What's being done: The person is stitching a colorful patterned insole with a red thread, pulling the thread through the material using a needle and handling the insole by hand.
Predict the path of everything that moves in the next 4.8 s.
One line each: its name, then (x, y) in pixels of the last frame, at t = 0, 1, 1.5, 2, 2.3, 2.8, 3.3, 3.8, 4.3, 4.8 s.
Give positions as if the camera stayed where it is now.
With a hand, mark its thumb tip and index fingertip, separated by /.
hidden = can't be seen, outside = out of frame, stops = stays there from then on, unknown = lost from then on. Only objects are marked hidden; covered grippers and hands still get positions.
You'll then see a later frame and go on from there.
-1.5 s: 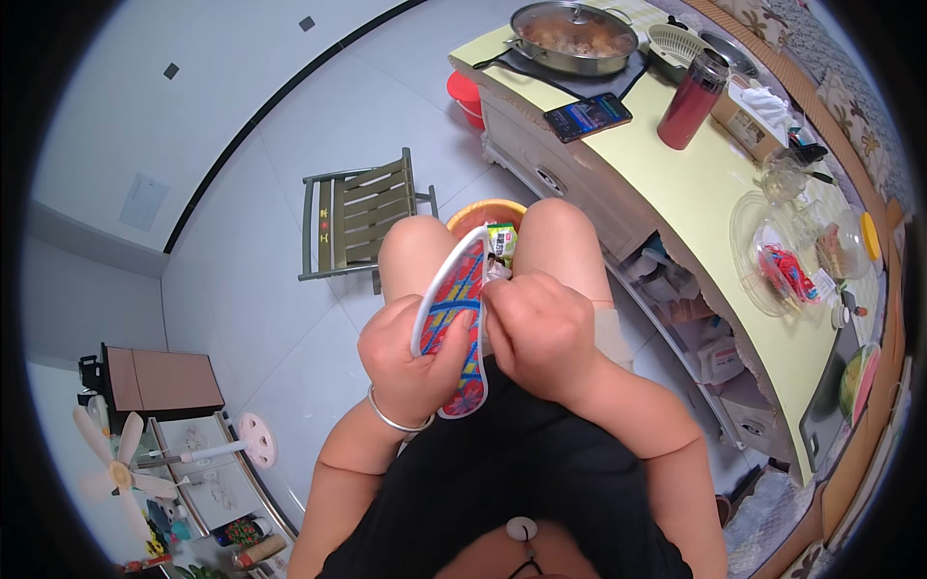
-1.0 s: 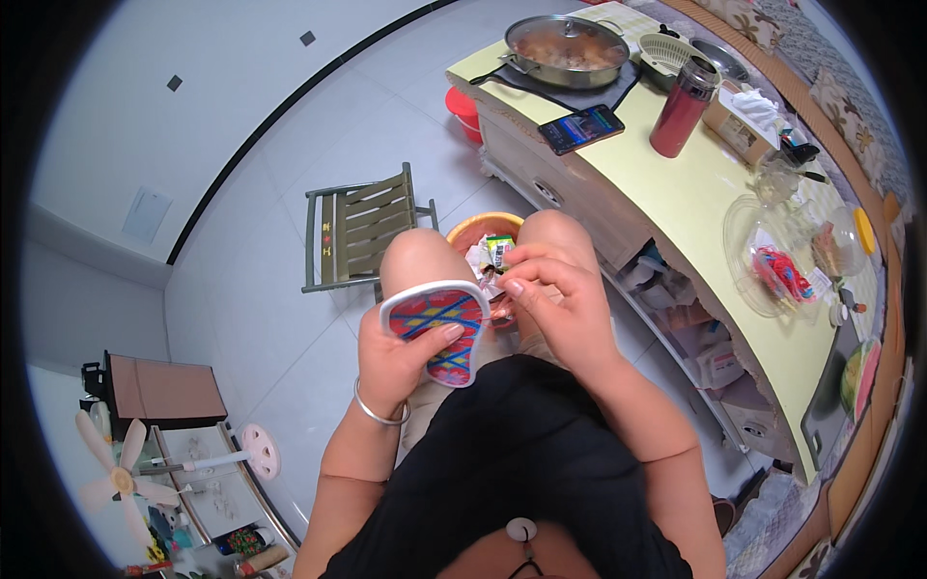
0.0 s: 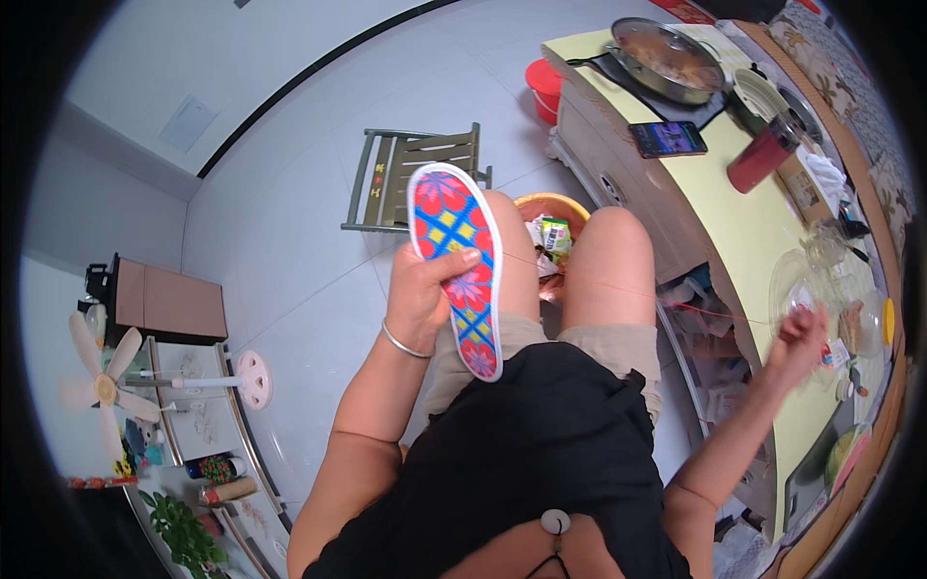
colorful patterned insole: (461, 263) (453, 305) (454, 307) (460, 305) (501, 293) (524, 300) (524, 299) (468, 306) (469, 308) (509, 309)
needle with red thread: (652, 294) (481, 313) (481, 314) (482, 316) (545, 293) (572, 303) (572, 304) (493, 309) (500, 310) (509, 310)
left hand: (475, 257)/(468, 224) (483, 296)/(486, 296) (486, 302)/(493, 299) (484, 298)/(493, 293) (512, 280)/(520, 245) (543, 295)/(540, 258) (541, 298)/(543, 260) (484, 300)/(497, 298) (491, 311)/(510, 303) (517, 294)/(531, 280)
right hand: (818, 310)/(816, 306) (497, 320)/(499, 316) (501, 321)/(499, 317) (504, 321)/(499, 318) (552, 296)/(549, 291) (569, 299)/(562, 295) (567, 301)/(562, 297) (507, 310)/(515, 310) (518, 319)/(524, 320) (534, 311)/(537, 305)

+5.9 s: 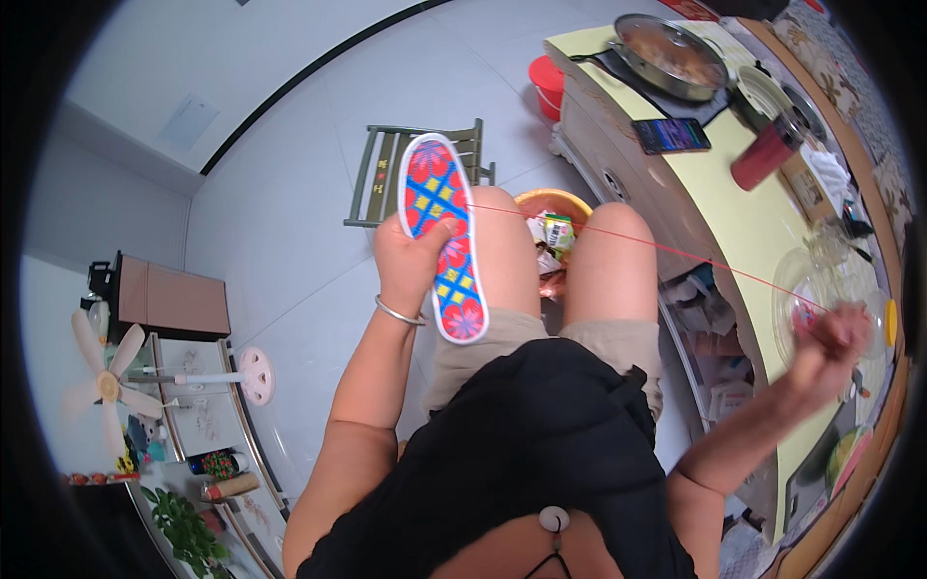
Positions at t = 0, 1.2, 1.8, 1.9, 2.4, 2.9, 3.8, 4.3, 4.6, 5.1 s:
colorful patterned insole: (446, 239) (531, 283) (533, 270) (549, 279) (529, 289) (536, 284) (480, 293) (482, 301) (489, 299) (549, 296)
needle with red thread: (652, 246) (571, 279) (581, 277) (576, 276) (576, 281) (575, 274) (619, 278) (510, 303) (510, 304) (597, 289)
left hand: (452, 222)/(449, 214) (548, 291)/(543, 267) (539, 272)/(530, 252) (551, 283)/(545, 258) (546, 303)/(545, 265) (549, 305)/(546, 270) (470, 262)/(488, 275) (493, 288)/(511, 298) (500, 289)/(514, 294) (563, 294)/(572, 268)
right hand: (858, 332)/(863, 322) (582, 292)/(585, 282) (590, 286)/(599, 280) (581, 285)/(589, 280) (576, 285)/(555, 273) (574, 272)/(563, 276) (629, 283)/(626, 272) (526, 310)/(529, 308) (529, 307)/(529, 306) (591, 288)/(584, 277)

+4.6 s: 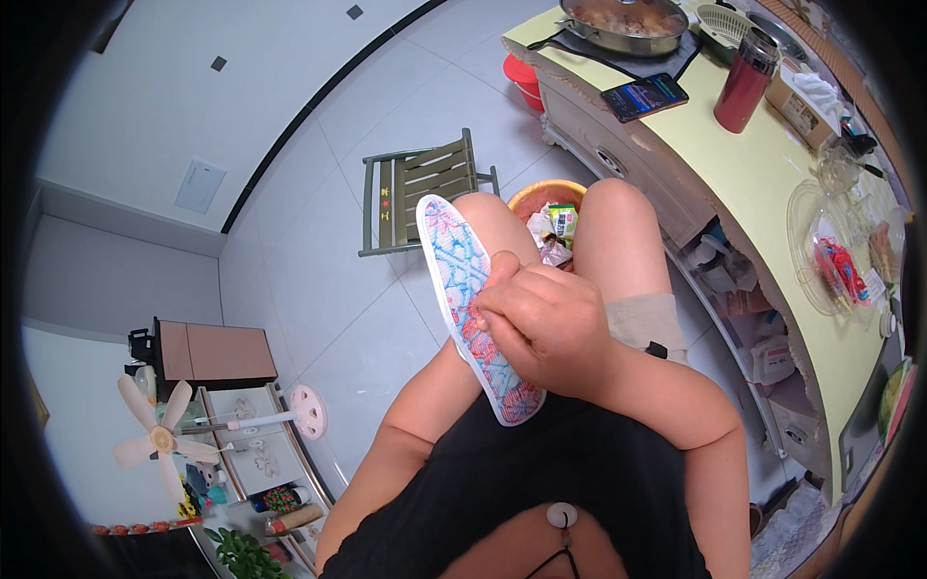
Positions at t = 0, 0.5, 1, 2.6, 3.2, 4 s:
colorful patterned insole: (465, 304) (523, 289) (514, 286) (509, 283) (496, 274) (513, 289)
needle with red thread: (474, 305) (574, 272) (548, 282) (546, 274) (539, 265) (578, 287)
left hand: (474, 292)/(488, 295) (533, 284)/(543, 256) (530, 272)/(528, 243) (524, 285)/(516, 269) (508, 276)/(502, 266) (515, 294)/(513, 252)
right hand: (496, 305)/(491, 304) (568, 273)/(558, 263) (562, 286)/(554, 269) (556, 290)/(554, 274) (547, 280)/(551, 271) (629, 212)/(616, 205)

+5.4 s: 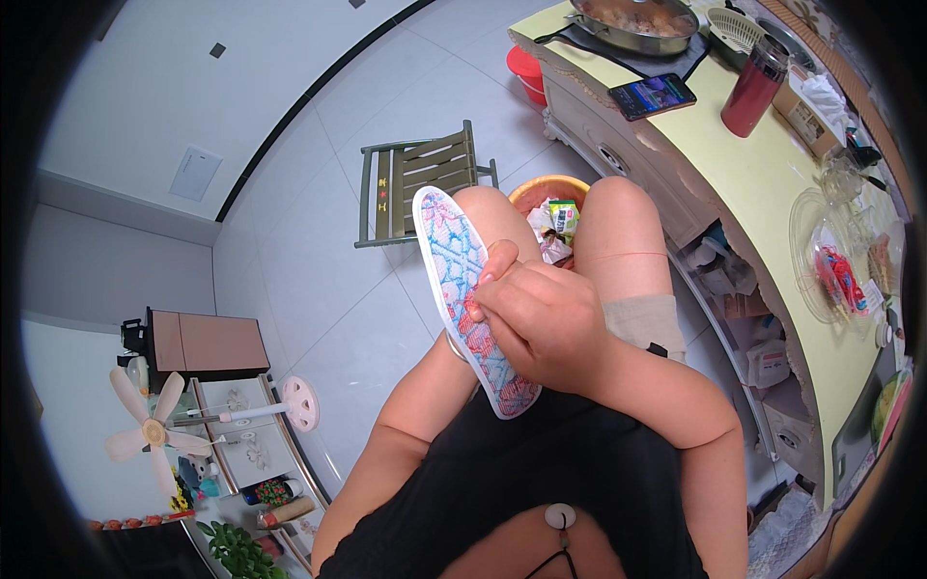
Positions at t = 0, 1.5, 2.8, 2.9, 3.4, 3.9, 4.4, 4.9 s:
colorful patterned insole: (462, 298) (504, 277) (525, 295) (524, 295) (524, 294) (525, 286) (526, 281) (529, 276)
needle with red thread: (474, 297) (534, 272) (579, 286) (579, 287) (579, 287) (581, 275) stops
left hand: (474, 283)/(484, 280) (500, 265)/(515, 233) (535, 284)/(536, 249) (536, 284)/(537, 249) (537, 283)/(537, 249) (536, 275)/(537, 241) (535, 273)/(539, 240) (538, 268)/(541, 237)
right hand: (494, 304)/(490, 299) (544, 272)/(539, 272) (570, 287)/(557, 280) (570, 286)/(557, 279) (574, 285)/(559, 280) (572, 276)/(560, 270) (573, 277)/(558, 271) (570, 271)/(560, 267)

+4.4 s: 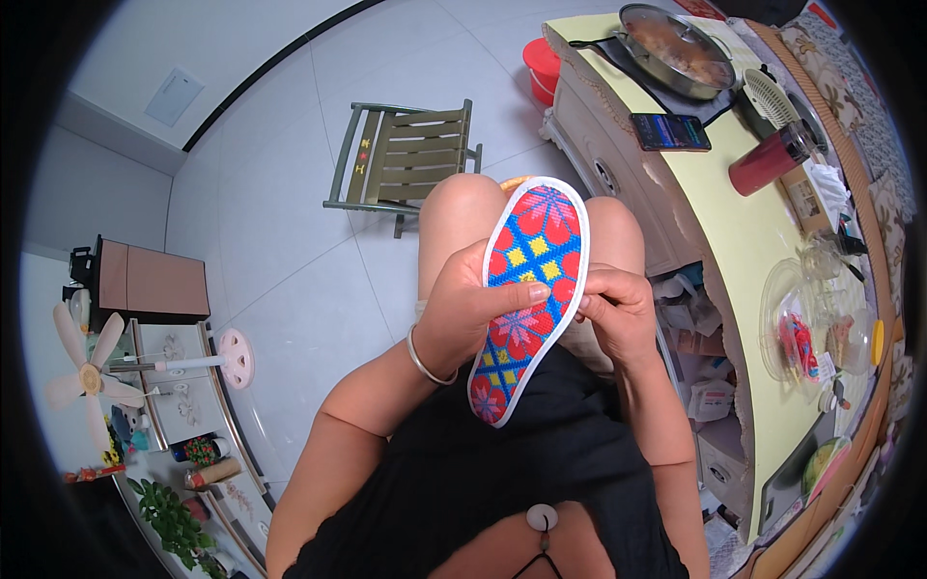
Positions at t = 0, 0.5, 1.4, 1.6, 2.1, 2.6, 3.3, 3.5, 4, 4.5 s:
colorful patterned insole: (530, 294) (532, 288) (511, 285) (415, 227) (483, 263) (517, 278) (535, 286) (525, 277) (534, 290) (350, 228)
needle with red thread: (582, 300) (582, 293) (586, 289) (650, 267) (640, 305) (568, 275) (558, 284) (565, 277) (574, 312) (602, 250)
left hand: (544, 289)/(550, 254) (547, 284)/(550, 250) (519, 280)/(515, 269) (414, 228)/(408, 228) (494, 245)/(491, 229) (533, 277)/(534, 255) (542, 288)/(536, 280) (538, 283)/(532, 275) (547, 301)/(550, 266) (367, 223)/(366, 212)
right hand: (574, 298)/(561, 289) (570, 290)/(561, 284) (604, 313)/(610, 307) (832, 324)/(821, 328) (739, 276)/(739, 260) (579, 284)/(585, 279) (564, 296)/(570, 287) (569, 291)/(576, 285) (575, 277)/(561, 275) (802, 319)/(805, 310)

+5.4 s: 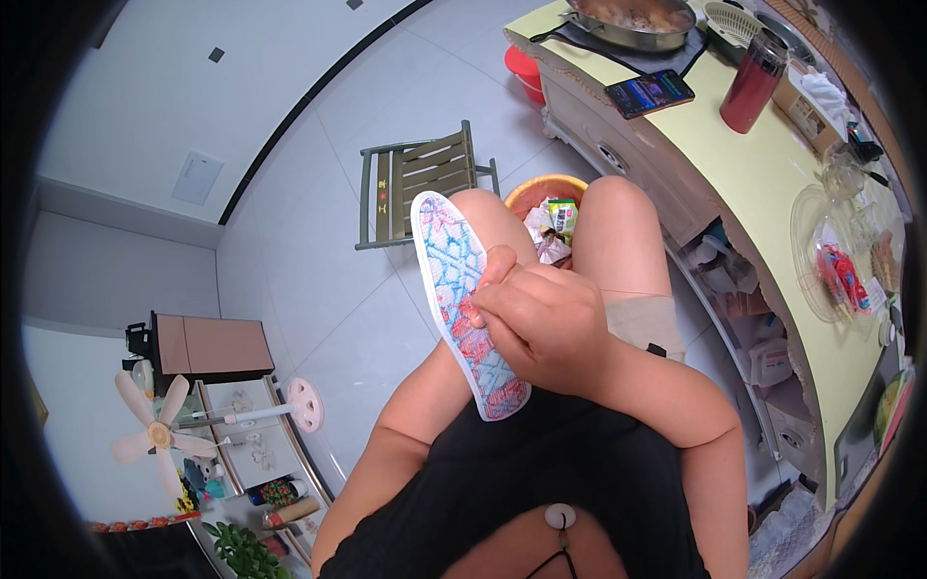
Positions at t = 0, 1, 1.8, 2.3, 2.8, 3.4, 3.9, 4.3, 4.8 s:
colorful patterned insole: (459, 301) (507, 286) (469, 269) (501, 276) (503, 279) (508, 277) (564, 283) (589, 238) (576, 220)
needle with red thread: (472, 301) (554, 270) (619, 235) (543, 260) (544, 265) (548, 264) (604, 256) (633, 225) (615, 198)
left hand: (480, 278)/(501, 287) (512, 272)/(514, 244) (468, 248)/(464, 237) (506, 265)/(500, 247) (509, 273)/(505, 263) (512, 267)/(510, 254) (564, 326)/(568, 309) (562, 329)/(566, 316) (557, 315)/(559, 304)
right hand: (497, 306)/(489, 303) (572, 257)/(568, 234) (804, 227)/(805, 212) (561, 267)/(555, 259) (561, 276)/(555, 266) (559, 260)/(567, 242) (598, 229)/(597, 238) (661, 208)/(650, 217) (582, 282)/(577, 287)

